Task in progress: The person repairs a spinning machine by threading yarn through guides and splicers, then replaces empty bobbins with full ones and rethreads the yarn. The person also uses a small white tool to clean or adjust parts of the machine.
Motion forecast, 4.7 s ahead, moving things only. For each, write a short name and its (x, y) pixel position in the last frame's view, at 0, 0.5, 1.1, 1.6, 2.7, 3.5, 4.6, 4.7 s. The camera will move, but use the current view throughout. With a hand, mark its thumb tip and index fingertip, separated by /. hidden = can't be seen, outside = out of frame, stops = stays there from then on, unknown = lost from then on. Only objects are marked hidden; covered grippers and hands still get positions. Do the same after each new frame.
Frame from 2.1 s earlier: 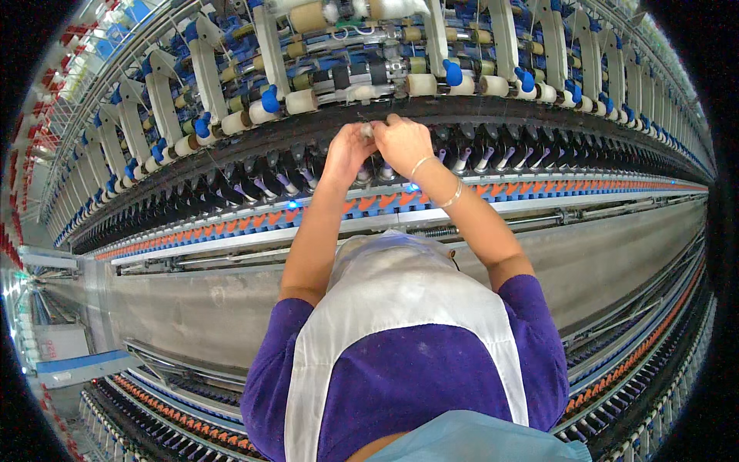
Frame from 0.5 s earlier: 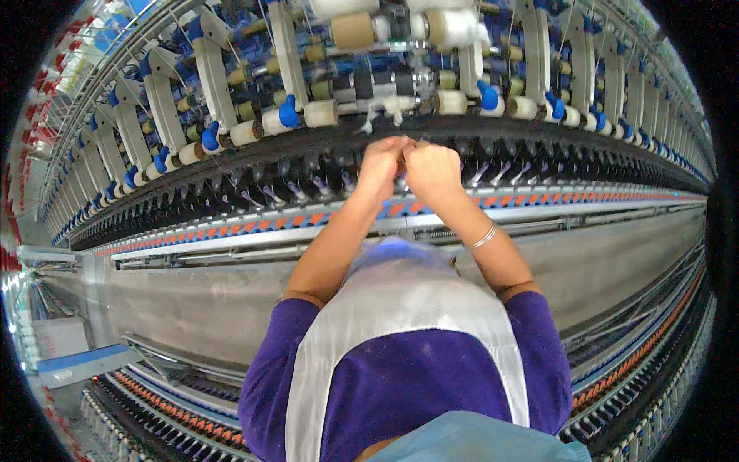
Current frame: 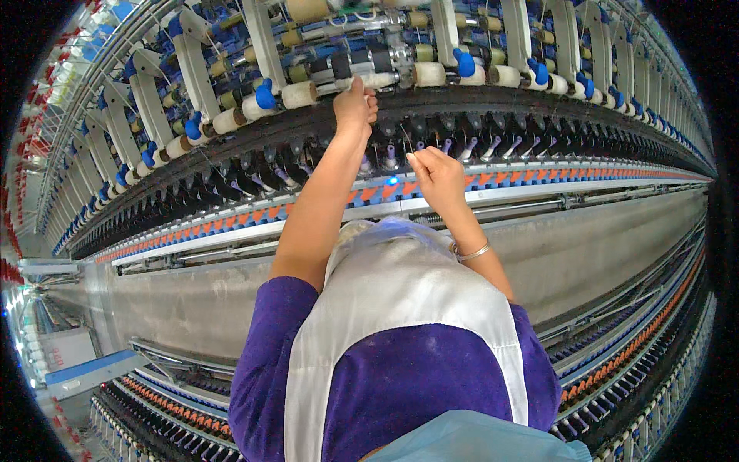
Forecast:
white cotton fiber clump: (360, 85) (347, 119) (345, 126) (381, 104) (356, 95) (355, 115) (356, 236) (354, 233)
thin metal hook tool: (409, 141) (412, 173) (405, 135) hidden hidden (399, 121) (409, 206) (408, 209)
left hand: (353, 77)/(371, 94) (336, 107)/(342, 106) (338, 118)/(349, 122) (387, 95)/(392, 98) (380, 103)/(388, 101) (361, 129)/(357, 133) (361, 224)/(364, 213) (359, 222)/(362, 213)
right hand: (411, 160)/(417, 164) (415, 171)/(415, 175) (413, 136)/(404, 141) (398, 99)/(393, 102) (379, 104)/(381, 109) (405, 117)/(397, 122) (422, 209)/(429, 209) (417, 209)/(424, 208)

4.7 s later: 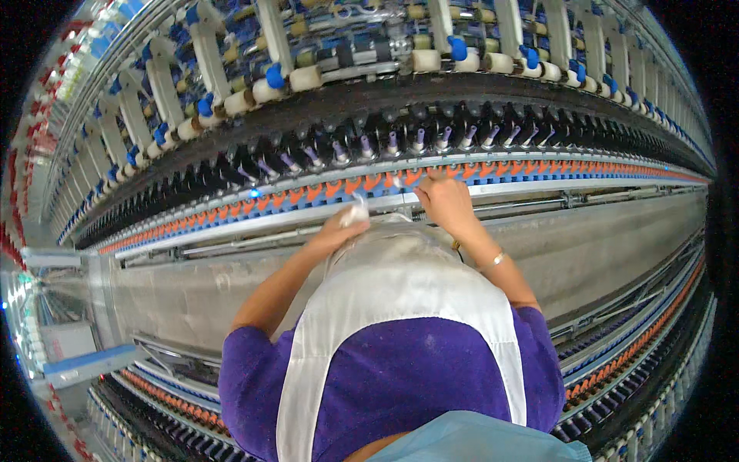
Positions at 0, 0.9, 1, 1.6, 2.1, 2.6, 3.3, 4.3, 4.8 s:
left hand: (361, 205)/(364, 197) (392, 237)/(387, 229) (389, 235)/(386, 226) (246, 125)/(251, 118) (253, 116)/(250, 111) (253, 108)/(250, 108) (254, 118)/(249, 116) (270, 113)/(274, 112) (269, 120)/(277, 118)
right hand: (417, 191)/(425, 191) (419, 251)/(425, 247) (416, 249)/(421, 245) (411, 95)/(407, 91) (416, 78)/(415, 76) (352, 87)/(347, 89) (327, 86)/(332, 83) (365, 135)/(359, 139) (370, 132)/(364, 136)

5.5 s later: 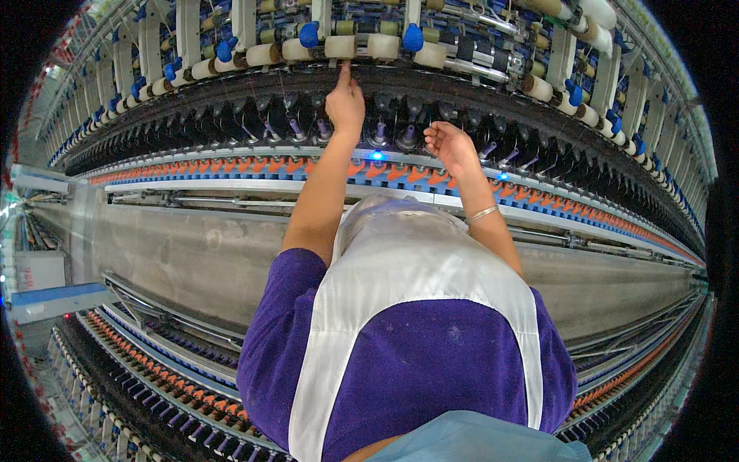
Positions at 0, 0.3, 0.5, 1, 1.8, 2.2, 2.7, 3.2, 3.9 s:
left hand: (355, 82)/(349, 61) (348, 87)/(352, 77) (326, 73)/(321, 65) (322, 59)/(324, 57) (347, 58)/(322, 54) (340, 58)/(321, 53) (337, 57)/(317, 51) (335, 56)/(321, 49) (341, 54)/(338, 52)
right hand: (439, 122)/(433, 125) (440, 121)/(434, 123) (444, 122)/(437, 124) (451, 127)/(444, 129) (463, 121)/(457, 124) (472, 111)/(466, 113) (463, 116)/(457, 119) (465, 115)/(459, 118) (452, 119)/(446, 122)

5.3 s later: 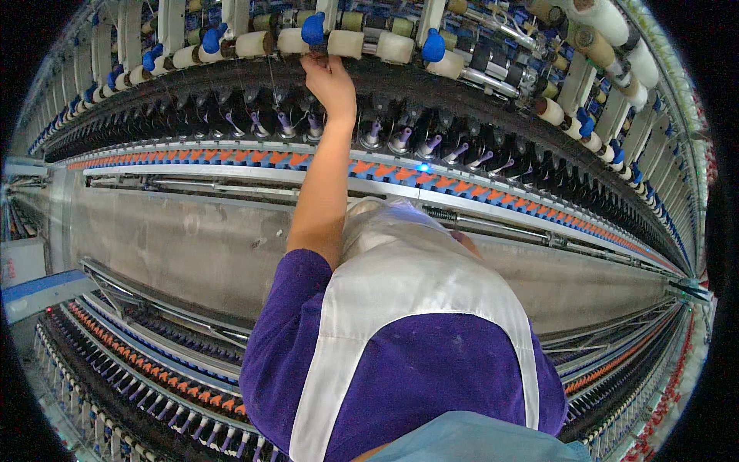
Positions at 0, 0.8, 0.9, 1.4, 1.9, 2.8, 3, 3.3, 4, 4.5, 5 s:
thin black cord loop: hidden (513, 218) (531, 216) (483, 234) (503, 215) hidden hidden hidden hidden hidden hidden
left hand: (333, 51)/(324, 56) (338, 59)/(330, 62) (344, 58)/(338, 64) (345, 64)/(344, 58) (353, 49)/(354, 47) (373, 86)/(383, 81) (349, 77)/(354, 67) (356, 75)/(364, 61) (322, 74)/(323, 77) (345, 58)/(341, 55) (349, 106)/(359, 108)
right hand: (449, 240)/(452, 236) (552, 219)/(545, 222) (584, 217)/(580, 221) (503, 231)/(497, 236) (528, 208)/(520, 209) (445, 235)/(439, 229) (422, 226)/(415, 220) (416, 249)/(414, 248) (413, 244)/(411, 238) (415, 231)/(417, 226) (412, 228)/(410, 224)

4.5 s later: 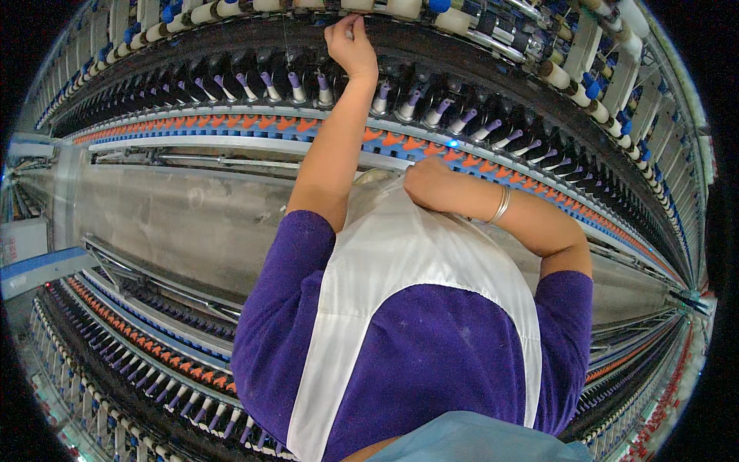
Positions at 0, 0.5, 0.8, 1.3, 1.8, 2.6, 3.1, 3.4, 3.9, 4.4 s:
thin black cord loop: hidden hidden (422, 176) (416, 193) (409, 209) (422, 181) hidden hidden hidden hidden
left hand: (355, 21)/(352, 20) (358, 64)/(368, 67) (398, 166)/(408, 155) (373, 134)/(371, 131) (333, 63)/(327, 71) (299, 57)/(299, 65) (267, 249)/(259, 234) (271, 197)/(262, 170) (289, 115)/(300, 103) (305, 79)/(316, 72)
right hand: (421, 194)/(423, 190) (418, 187)/(416, 183) (447, 170)/(437, 168) (386, 162)/(394, 159) (389, 160)/(390, 172) (399, 141)/(394, 151) (442, 144)/(434, 151) (382, 65)/(372, 70) (359, 16)/(348, 17) (356, 22)/(347, 20)

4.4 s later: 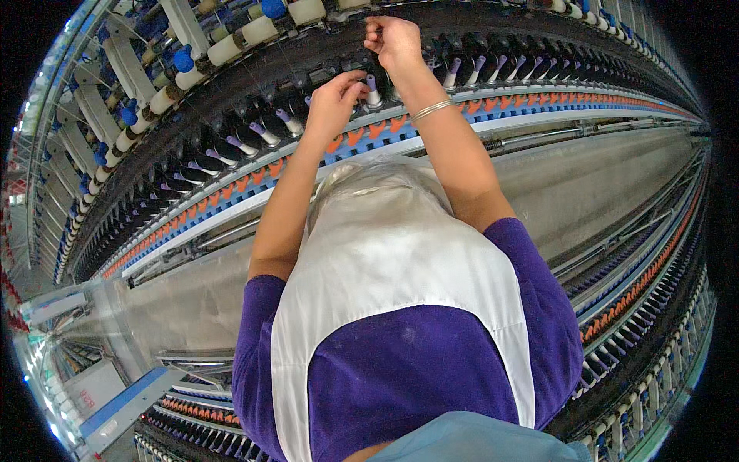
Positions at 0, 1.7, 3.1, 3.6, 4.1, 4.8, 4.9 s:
left hand: (359, 85)/(362, 76) (334, 61)/(323, 42) (339, 24)/(345, 21) (331, 31)/(333, 25) (357, 27)/(372, 29) (344, 223)/(339, 215) (359, 235)/(358, 225)
right hand: (373, 16)/(363, 17) (344, 26)/(337, 31) (349, 44)/(353, 45) (341, 43)/(343, 43) (374, 55)/(375, 53) (492, 181)/(490, 179) (496, 190)/(497, 189)

